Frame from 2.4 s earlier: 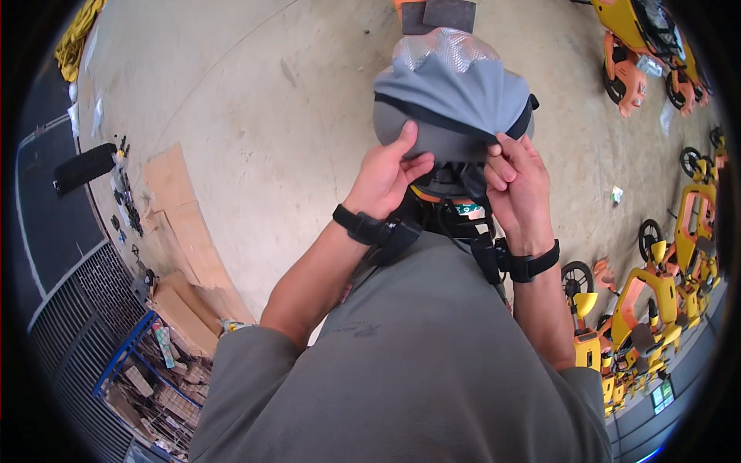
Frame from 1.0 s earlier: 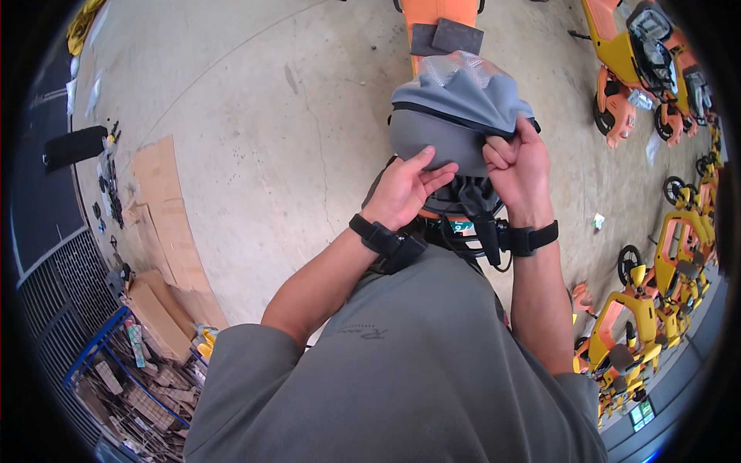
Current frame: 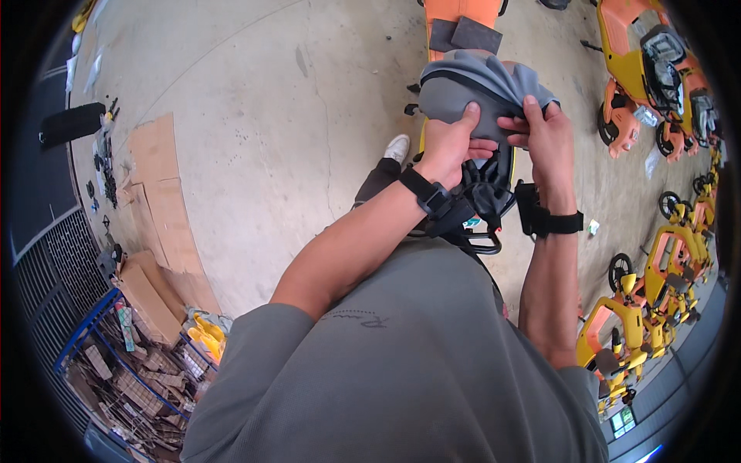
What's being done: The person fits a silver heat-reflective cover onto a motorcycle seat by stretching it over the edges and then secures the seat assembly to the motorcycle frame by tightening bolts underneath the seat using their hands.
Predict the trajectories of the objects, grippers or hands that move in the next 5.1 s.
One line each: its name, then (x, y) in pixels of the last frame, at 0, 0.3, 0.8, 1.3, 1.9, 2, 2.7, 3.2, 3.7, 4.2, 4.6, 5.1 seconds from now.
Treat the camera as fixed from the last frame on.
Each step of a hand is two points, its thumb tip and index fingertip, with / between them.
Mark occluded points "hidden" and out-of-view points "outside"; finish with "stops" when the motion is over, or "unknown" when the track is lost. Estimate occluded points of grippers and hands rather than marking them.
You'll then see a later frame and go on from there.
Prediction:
silver and gray seat cover with black straps: (489, 76) (488, 53) (486, 49) (490, 49) (489, 45) (488, 69) (508, 67) (512, 53) (503, 40) (516, 41) stops
gray hinged motorcycle seat: (477, 104) (464, 75) (468, 74) (473, 74) (487, 72) (485, 99) (512, 98) (519, 89) (519, 83) (512, 79) (520, 79) (527, 82)
left hand: (474, 103)/(481, 117) (473, 72)/(489, 90) (426, 53)/(430, 48) (431, 49)/(436, 46) (435, 147)/(437, 141) (440, 123)/(438, 91) (471, 120)/(499, 82) (497, 92)/(505, 75) (507, 70)/(510, 59) (506, 34)/(498, 41) (515, 36)/(507, 42) (529, 63)/(520, 56)
right hand: (528, 95)/(519, 107) (525, 67)/(516, 84) (521, 60)/(509, 74) (523, 61)/(504, 61) (523, 60)/(507, 69) (520, 77)/(507, 88) (510, 89)/(512, 120) (544, 101)/(542, 114) (544, 70)/(540, 59) (525, 67)/(535, 56) (532, 54)/(534, 47) (550, 51)/(544, 61)

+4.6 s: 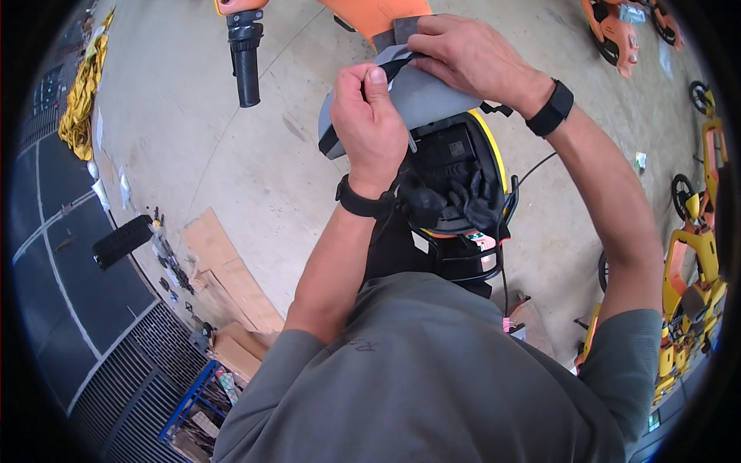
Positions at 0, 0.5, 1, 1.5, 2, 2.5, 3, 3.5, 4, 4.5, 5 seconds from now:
silver and gray seat cover with black straps: (394, 59) (388, 62) (400, 67) (401, 72) (394, 57) (399, 101) (402, 116) (396, 117) (386, 104) (388, 103) (394, 98)
gray hinged motorcycle seat: (421, 100) (429, 99) (419, 109) (426, 115) (407, 97) (419, 128) (409, 133) (403, 128) (393, 119) (397, 134) (424, 139)
left hand: (376, 68)/(381, 73) (410, 82)/(398, 82) (443, 120)/(403, 66) (414, 109)/(391, 86) (361, 70)/(361, 80) (422, 123)/(396, 142) (462, 176)/(424, 174) (365, 172)/(352, 157) (362, 149)/(351, 137) (361, 143)/(354, 134) (348, 113)/(351, 118)
right hand: (423, 58)/(424, 46) (440, 39)/(447, 51) (435, 58)/(456, 77) (450, 57)/(467, 82) (454, 42)/(470, 69) (469, 100)/(486, 120) (481, 131)/(453, 139) (482, 107)/(464, 107) (469, 80)/(449, 84) (473, 83)/(455, 81) (479, 88)/(460, 85)

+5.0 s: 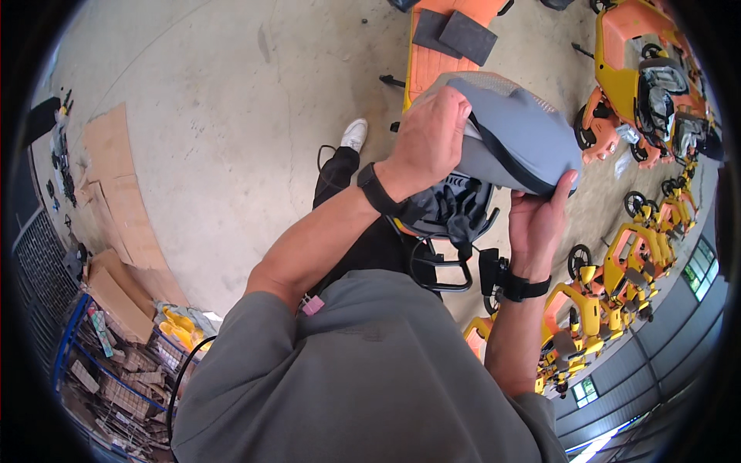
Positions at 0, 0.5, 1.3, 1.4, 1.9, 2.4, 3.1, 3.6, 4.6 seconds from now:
silver and gray seat cover with black straps: (512, 125) (506, 120) (479, 162) (478, 156) (486, 161) (490, 157) (532, 142) (538, 154) (556, 122)
gray hinged motorcycle seat: (492, 164) (486, 171) (481, 175) (479, 169) (484, 173) (484, 170) (508, 155) (525, 165) (530, 158)
left hand: (468, 105)/(461, 108) (497, 114)/(462, 125) (478, 221)/(438, 213) (474, 227)/(433, 213) (430, 226)/(423, 205) (424, 192)/(407, 179) (501, 178)/(549, 165) (501, 178)/(540, 161) (543, 143)/(561, 121)
right hand: (575, 173)/(553, 150) (481, 177)/(480, 160) (472, 237)/(486, 212) (466, 232)/(482, 208) (536, 252)/(509, 231) (549, 181)/(525, 201) (546, 164)/(524, 177) (534, 177)/(509, 184) (475, 201)/(469, 203)

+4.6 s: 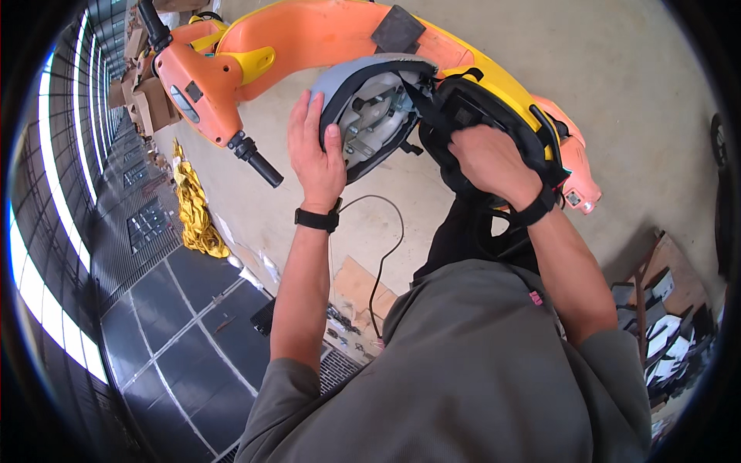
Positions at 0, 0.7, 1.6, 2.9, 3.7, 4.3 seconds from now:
silver and gray seat cover with black straps: (342, 79) (333, 82) (325, 76) (336, 103) (345, 90) (342, 92)
gray hinged motorcycle seat: (370, 116) (366, 119) (361, 114) (368, 113) (374, 110) (362, 103)
left hand: (334, 124)/(321, 96) (328, 115)/(313, 90) (321, 109)/(304, 83) (364, 155)/(366, 155) (368, 163)/(368, 162) (372, 154)/(362, 149)
right hand: (462, 150)/(468, 155) (478, 127)/(471, 142) (389, 122)/(394, 126) (376, 108)/(372, 119) (382, 98)/(380, 102) (398, 62)/(397, 68)

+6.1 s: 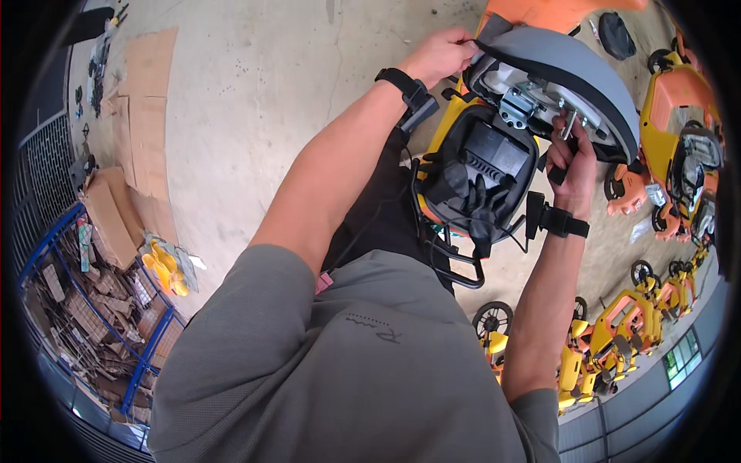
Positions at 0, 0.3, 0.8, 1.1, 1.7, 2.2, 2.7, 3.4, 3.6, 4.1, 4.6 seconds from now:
silver and gray seat cover with black straps: (562, 60) (564, 60) (566, 60) (566, 64) (568, 76) (557, 61) (536, 94) (530, 67) (510, 86) (505, 96) (526, 76)
gray hinged motorcycle seat: (549, 93) (551, 92) (554, 91) (550, 95) (551, 103) (540, 89) (521, 108) (510, 91) (501, 100) (495, 109) (510, 98)
left hand: (476, 46)/(480, 51) (478, 66)/(478, 52) (467, 63)/(459, 60) (449, 60)/(443, 55) (467, 114)/(467, 122) (517, 110)/(518, 118) (513, 110)/(511, 116) (440, 99)/(441, 101) (428, 86)/(431, 81) (439, 89)/(437, 83) (462, 121)/(458, 131)
right hand: (578, 122)/(562, 111) (579, 120)/(564, 111) (574, 117)/(558, 110) (571, 114)/(556, 111) (563, 116)/(549, 122) (567, 133)/(550, 134) (555, 158)/(541, 149) (549, 151)/(529, 143) (545, 150)/(525, 145) (549, 146)/(535, 137) (557, 135)/(534, 132)

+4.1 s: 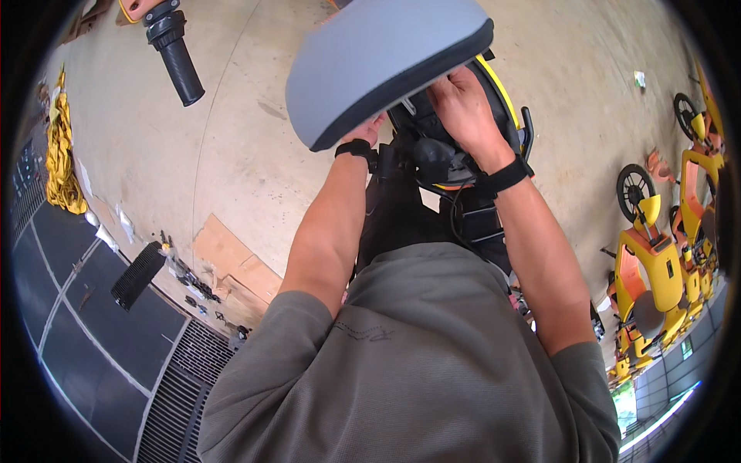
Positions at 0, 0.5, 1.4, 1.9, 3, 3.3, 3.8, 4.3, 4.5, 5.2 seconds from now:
silver and gray seat cover with black straps: (380, 58) (355, 38) outside outside outside outside outside outside outside outside
gray hinged motorcycle seat: (389, 74) (371, 65) (353, 23) stops
left hand: (361, 100)/(358, 96) (387, 109)/(396, 116) (357, 96)/(370, 102) (388, 63)/(395, 64) (390, 61)/(401, 68) (390, 57)/(391, 71) (377, 59)/(374, 61) (374, 68)/(379, 64) (378, 71)/(388, 67) (387, 67)/(388, 68)
right hand: (420, 64)/(407, 73) (411, 48)/(405, 68) (467, 70)/(444, 81) (395, 107)/(397, 129) (399, 81)/(408, 82) (417, 77)/(425, 74) (439, 47)/(433, 49) (466, 29)/(448, 23) (489, 59)/(479, 58) (410, 31)/(398, 31)

